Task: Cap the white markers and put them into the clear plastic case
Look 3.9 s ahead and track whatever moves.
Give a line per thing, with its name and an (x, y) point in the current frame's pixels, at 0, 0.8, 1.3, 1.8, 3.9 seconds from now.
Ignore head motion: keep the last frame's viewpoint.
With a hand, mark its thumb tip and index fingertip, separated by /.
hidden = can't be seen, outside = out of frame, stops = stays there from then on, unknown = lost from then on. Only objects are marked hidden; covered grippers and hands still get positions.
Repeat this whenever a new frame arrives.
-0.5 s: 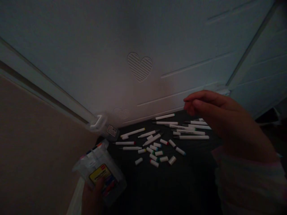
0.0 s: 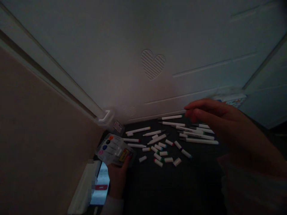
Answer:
left hand: (128, 155)/(116, 152) (126, 155)/(115, 151) (126, 157)/(114, 152) (125, 156)/(115, 151) (151, 173)/(158, 164)
right hand: (190, 112)/(186, 112) (150, 137)/(149, 137) (144, 187)/(136, 181) (145, 194)/(137, 193) (147, 190)/(143, 186)

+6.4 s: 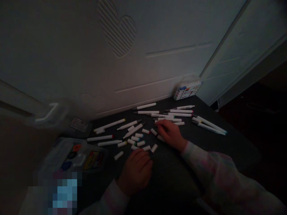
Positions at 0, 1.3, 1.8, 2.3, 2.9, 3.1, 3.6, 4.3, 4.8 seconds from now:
white marker with pink end: (181, 111) (181, 110) (178, 111) (178, 110) (177, 110) (177, 111) (180, 104) (176, 108) (175, 111)
left hand: (148, 165)/(154, 164) (150, 165)/(155, 163) (150, 165)/(155, 163) (150, 165)/(155, 164) (149, 165)/(154, 164) (149, 163)/(154, 161) (148, 160)/(153, 157) (145, 159)/(153, 156) (143, 161)/(151, 157)
right hand: (159, 126)/(155, 126) (181, 110)/(179, 111) (177, 112)/(175, 112) (175, 110)/(173, 113) (173, 110)/(172, 114) (174, 110)/(172, 114) (179, 108)/(174, 105) (174, 109)/(173, 103) (172, 111)/(170, 106)

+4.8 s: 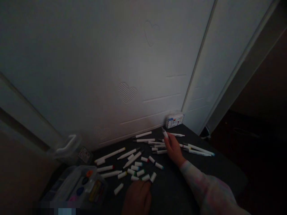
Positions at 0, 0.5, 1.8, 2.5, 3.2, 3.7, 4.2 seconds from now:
white marker with pink end: (167, 138) (150, 152) (144, 169) (142, 176) (154, 153) (154, 152) (158, 148)
left hand: (145, 191)/(152, 185) (146, 190)/(151, 185) (145, 185)/(144, 189) (143, 199)/(146, 191) (140, 181)/(142, 176) (146, 184)/(147, 178) (145, 182)/(146, 177)
right hand: (165, 139)/(163, 134) (150, 146)/(146, 148) (142, 167)/(142, 172) (141, 170)/(142, 177) (150, 152)/(151, 156) (150, 152)/(153, 157) (152, 151)/(153, 151)

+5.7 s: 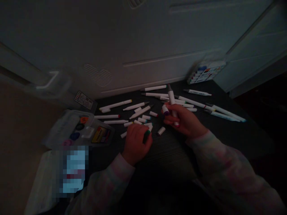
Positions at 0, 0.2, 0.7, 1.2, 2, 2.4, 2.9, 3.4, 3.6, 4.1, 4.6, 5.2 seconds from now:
white marker with pink end: (173, 106) (173, 105) (166, 112) (162, 114) (170, 110) (168, 115) (166, 114) (166, 113) (165, 115) (168, 110) (161, 113) (160, 115)
white cap with purple end: (165, 110) (164, 112) (161, 118) (157, 121) stops
white cap with light blue end: (169, 123) (169, 123) (169, 123) (169, 123) (169, 123) (169, 123) (169, 123) (169, 123) (167, 124) (166, 122) (157, 124) (155, 125)
white cap with dark purple end: (161, 131) (161, 131) (161, 131) (161, 131) (161, 131) (161, 131) (161, 131) (161, 130) (161, 130) (160, 129) (150, 132) (150, 135)
left hand: (149, 134)/(150, 130) (150, 134)/(151, 131) (152, 135)/(152, 133) (149, 133)/(151, 130) (155, 138)/(158, 133) (163, 136)/(160, 129) (159, 134)/(158, 130) (158, 135)/(160, 131) (159, 135)/(160, 131) (157, 133)/(159, 130) (156, 131)/(154, 128) (156, 132)/(154, 131)
right hand: (166, 107)/(167, 108) (164, 109)/(164, 107) (160, 116)/(160, 117) (158, 117)/(158, 119) (165, 115)/(162, 113) (167, 122)/(165, 119) (165, 121)/(163, 117) (164, 120)/(163, 118) (162, 122)/(161, 117) (162, 118)/(160, 116) (156, 118)/(153, 120) (154, 119)/(154, 122)

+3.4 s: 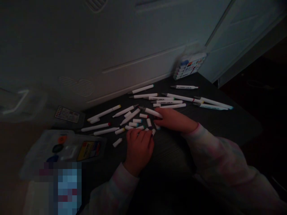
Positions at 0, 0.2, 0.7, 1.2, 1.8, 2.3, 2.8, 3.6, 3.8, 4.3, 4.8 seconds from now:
white marker with pink end: (156, 114) (155, 115) (156, 111) (149, 115) (148, 118) (148, 117) (147, 118) (155, 114) stops
white cap with light blue end: (157, 125) (156, 126) (153, 125) (141, 130) (140, 132) (141, 132) (142, 132) (153, 125) stops
white cap with dark purple end: (152, 132) (153, 133) (150, 132) (141, 138) (139, 141) (139, 142) (139, 142) (152, 139) stops
left hand: (151, 137)/(152, 133) (152, 138)/(152, 134) (149, 136)/(150, 132) (146, 135)/(144, 132) (147, 136)/(144, 136) (147, 137)/(144, 137) (147, 137)/(144, 137) (154, 143)/(154, 139) (154, 143)/(154, 140) (153, 141)/(152, 139) (132, 134)/(134, 130)
right hand: (155, 122)/(154, 119) (153, 124)/(152, 118) (151, 120)/(150, 118) (144, 122)/(142, 124) (142, 123)/(143, 126) (144, 124)/(143, 125) (143, 125)/(142, 126) (152, 120)/(151, 119) (151, 120)/(152, 119) (150, 118)/(152, 117) (149, 117)/(153, 118)

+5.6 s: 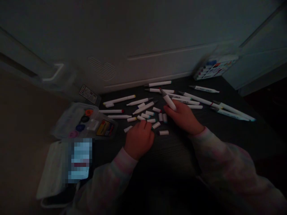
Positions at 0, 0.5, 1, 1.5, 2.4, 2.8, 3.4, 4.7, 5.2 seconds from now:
clear plastic marker case with yellow label: (88, 123) (88, 123) (88, 123) (88, 123) (88, 123) (88, 123) (88, 123) (108, 142) (151, 148)
white marker with pink end: (172, 105) (173, 104) (172, 105) (171, 104) (157, 120) (156, 125) (153, 130) (175, 102) (154, 121)
white cap with pink end: hidden (151, 134) (150, 126) (147, 123) (136, 118) (138, 125) (139, 130) (212, 30) (163, 72)
left hand: (149, 130)/(149, 129) (152, 124)/(151, 118) (148, 121)/(143, 116) (152, 125)/(147, 120) (131, 111)/(128, 111) (145, 122)/(144, 118) (131, 124)/(142, 116) (104, 152)/(104, 138) (153, 174)/(147, 144)
right hand: (165, 108)/(167, 111) (166, 107)/(168, 111) (165, 107)/(168, 111) (164, 107)/(167, 112) (154, 123)/(155, 122) (152, 129)/(152, 125) (148, 134)/(152, 131) (191, 74)/(193, 41) (159, 91)/(157, 66)

